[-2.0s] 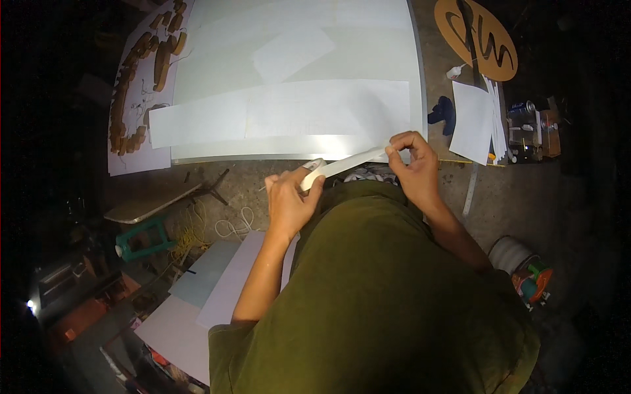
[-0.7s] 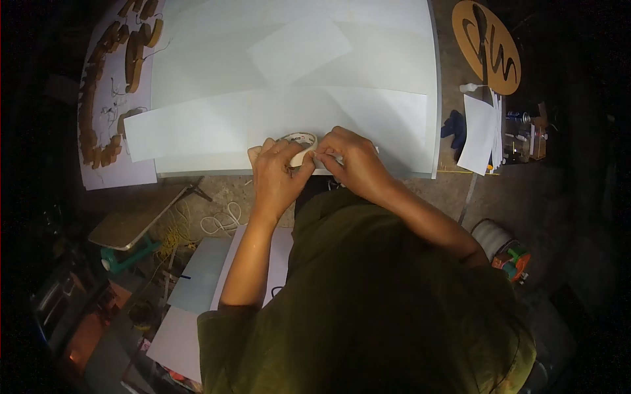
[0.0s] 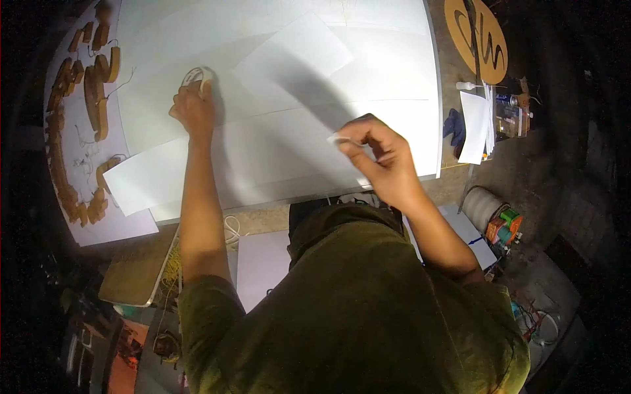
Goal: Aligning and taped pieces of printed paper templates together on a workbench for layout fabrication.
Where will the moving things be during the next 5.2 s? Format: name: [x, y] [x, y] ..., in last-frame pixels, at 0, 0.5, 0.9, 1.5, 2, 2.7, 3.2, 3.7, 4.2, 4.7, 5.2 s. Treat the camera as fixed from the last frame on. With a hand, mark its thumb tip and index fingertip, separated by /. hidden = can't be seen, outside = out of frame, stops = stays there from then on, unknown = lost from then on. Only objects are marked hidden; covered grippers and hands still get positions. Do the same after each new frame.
piece of masking tape: [340, 140] [383, 130] [396, 149] [386, 174] [373, 182] [377, 132] [365, 143] [378, 108] [357, 115] [344, 108] [342, 107]
piece of masking tape: hidden hidden hidden hidden hidden [306, 136] [328, 116] [269, 131] [338, 151] [373, 154] [369, 153]
left hand: [207, 84]/[200, 83] [281, 104]/[279, 95] [379, 148]/[379, 151] [378, 176]/[375, 172] [357, 182]/[356, 180] [347, 164]/[304, 140] [359, 157]/[327, 123] [313, 152]/[268, 135] [347, 180]/[338, 155] [372, 187]/[375, 160] [369, 185]/[372, 157]
right hand: [345, 147]/[340, 135] [394, 133]/[391, 108] [413, 142]/[409, 120] [388, 175]/[388, 167] [378, 180]/[379, 177] [380, 130]/[380, 119] [368, 140]/[369, 124] [381, 104]/[384, 102] [356, 109]/[357, 97] [342, 113]/[343, 99] [341, 114]/[343, 99]

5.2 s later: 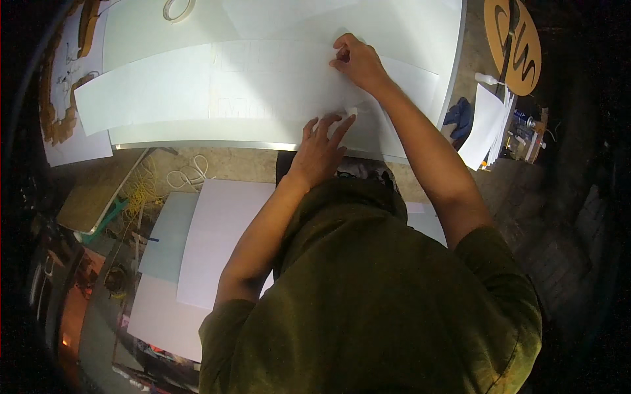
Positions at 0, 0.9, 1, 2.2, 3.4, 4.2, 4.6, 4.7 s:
piece of masking tape: [352, 112] [348, 110] [348, 109] [346, 102] [324, 100] [326, 105] hidden hidden
left hand: [343, 150]/[353, 117] [338, 147]/[348, 115] [338, 147]/[348, 115] [315, 141]/[316, 116] [322, 144]/[325, 120] [320, 145]/[325, 119] [278, 135]/[268, 116] [240, 129]/[224, 117]
right hand: [332, 62]/[339, 47] [328, 56]/[346, 40] [328, 62]/[345, 46] [343, 103]/[349, 95] [324, 102]/[334, 92] [323, 101]/[338, 83] [334, 97]/[352, 85] [335, 94]/[353, 85]

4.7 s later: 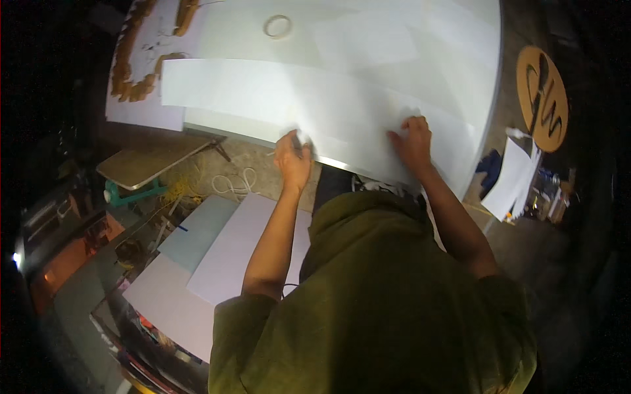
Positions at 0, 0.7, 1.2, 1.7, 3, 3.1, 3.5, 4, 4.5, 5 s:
long strip of joined paper templates: [330, 101] [314, 100] [306, 100] [319, 99] [324, 104] [308, 102] [285, 100] [277, 98] [288, 97] [288, 97]
single paper template sheet: [363, 38] [363, 38] [363, 38] [363, 38] [363, 38] [363, 38] [363, 38] [369, 46] [367, 42] [411, 88]
left hand: [303, 145]/[292, 131] [172, 98]/[161, 104] [162, 99]/[158, 98] [275, 113]/[273, 98] [239, 102]/[232, 98] [223, 98]/[216, 94] [192, 100]/[186, 94] [193, 114]/[178, 102] [257, 141]/[249, 122] [334, 129]/[328, 106]
right hand: [387, 133]/[403, 127] [408, 162]/[416, 167] [393, 148]/[400, 151] [381, 129]/[383, 132] [360, 133]/[366, 131] [357, 131]/[363, 129] [380, 98]/[385, 98] [411, 61]/[432, 56] [404, 53]/[420, 51] [445, 116]/[448, 118]

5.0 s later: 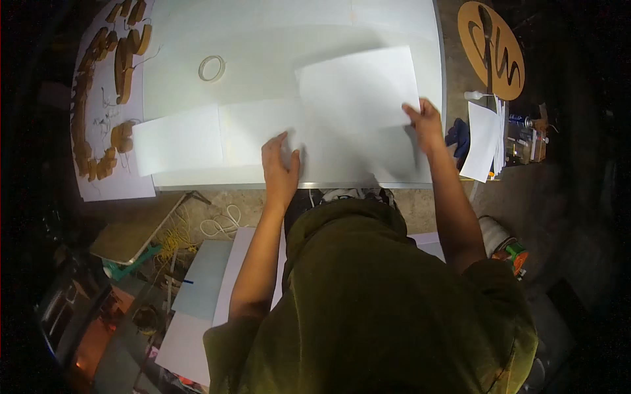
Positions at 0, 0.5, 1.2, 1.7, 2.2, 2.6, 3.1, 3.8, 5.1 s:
single paper template sheet: [359, 91] [366, 122] [368, 122] [370, 122] [373, 121] stops
left hand: [297, 152]/[285, 132] [322, 145]/[318, 109] [326, 146]/[323, 107] stops
right hand: [402, 104]/[405, 104] [404, 139]/[408, 140] [405, 143]/[410, 143] [406, 144]/[412, 146] [407, 146]/[415, 149] [409, 145]/[414, 146] [408, 144]/[423, 150] stops

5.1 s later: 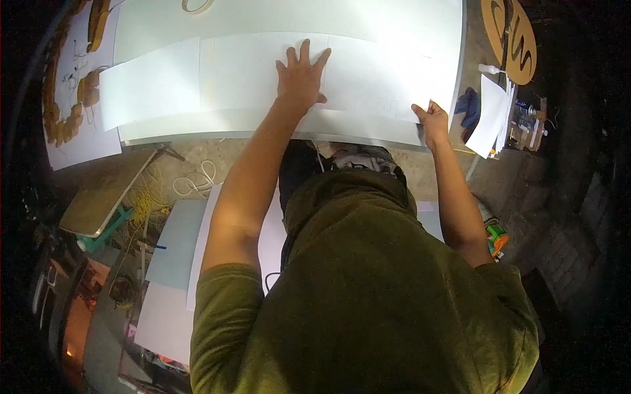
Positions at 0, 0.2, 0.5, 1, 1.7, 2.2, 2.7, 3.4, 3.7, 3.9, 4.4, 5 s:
masking tape roll: [197, 3] [197, 3] [197, 3] [197, 3] [197, 3] [197, 3] [197, 3] [197, 3] outside outside [285, 24] [309, 60]
left hand: [320, 98]/[328, 50] [320, 97]/[328, 49] [320, 98]/[327, 50] [320, 97]/[326, 50] [319, 97]/[326, 50] [324, 89]/[326, 50] [324, 66]/[326, 50] [256, 25]/[247, 8] [213, 16]/[208, 7] [212, 11]/[208, 6] [290, 65]/[286, 51] [314, 60]/[290, 68]
right hand: [412, 105]/[426, 114] [412, 104]/[426, 113] [412, 104]/[426, 113] [411, 103]/[424, 111] [372, 110]/[370, 93] [368, 112]/[363, 95] [367, 112]/[363, 96] [383, 114]/[383, 99] [379, 109]/[380, 98] [366, 94]/[366, 81] [318, 41]/[318, 19] [400, 45]/[401, 44]

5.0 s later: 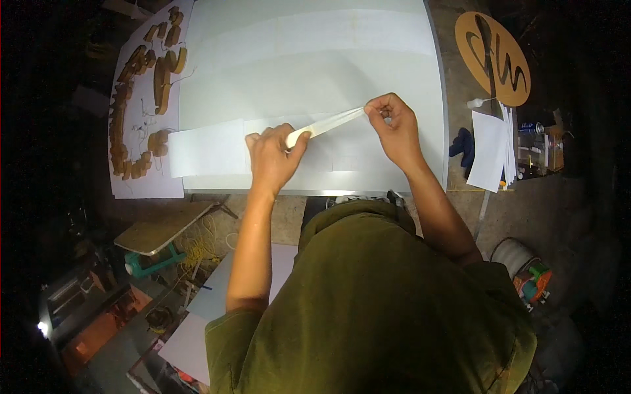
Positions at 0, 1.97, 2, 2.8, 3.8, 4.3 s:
masking tape roll: [294, 139] [254, 85] stops
piece of masking tape: [337, 120] [308, 115] [307, 113] [328, 115] [407, 129] [442, 140]
piece of masking tape: hidden hidden hidden hidden [303, 151] [317, 123]
left hand: [307, 136]/[295, 144] [267, 92]/[262, 87] [268, 94]/[262, 88] [312, 124]/[312, 122] [317, 161]/[302, 143] [333, 154]/[310, 118]
right hand: [365, 113]/[367, 112] [315, 101]/[314, 95] [315, 100]/[313, 94] [363, 109]/[364, 91] [405, 149]/[411, 121] [422, 158]/[447, 134]

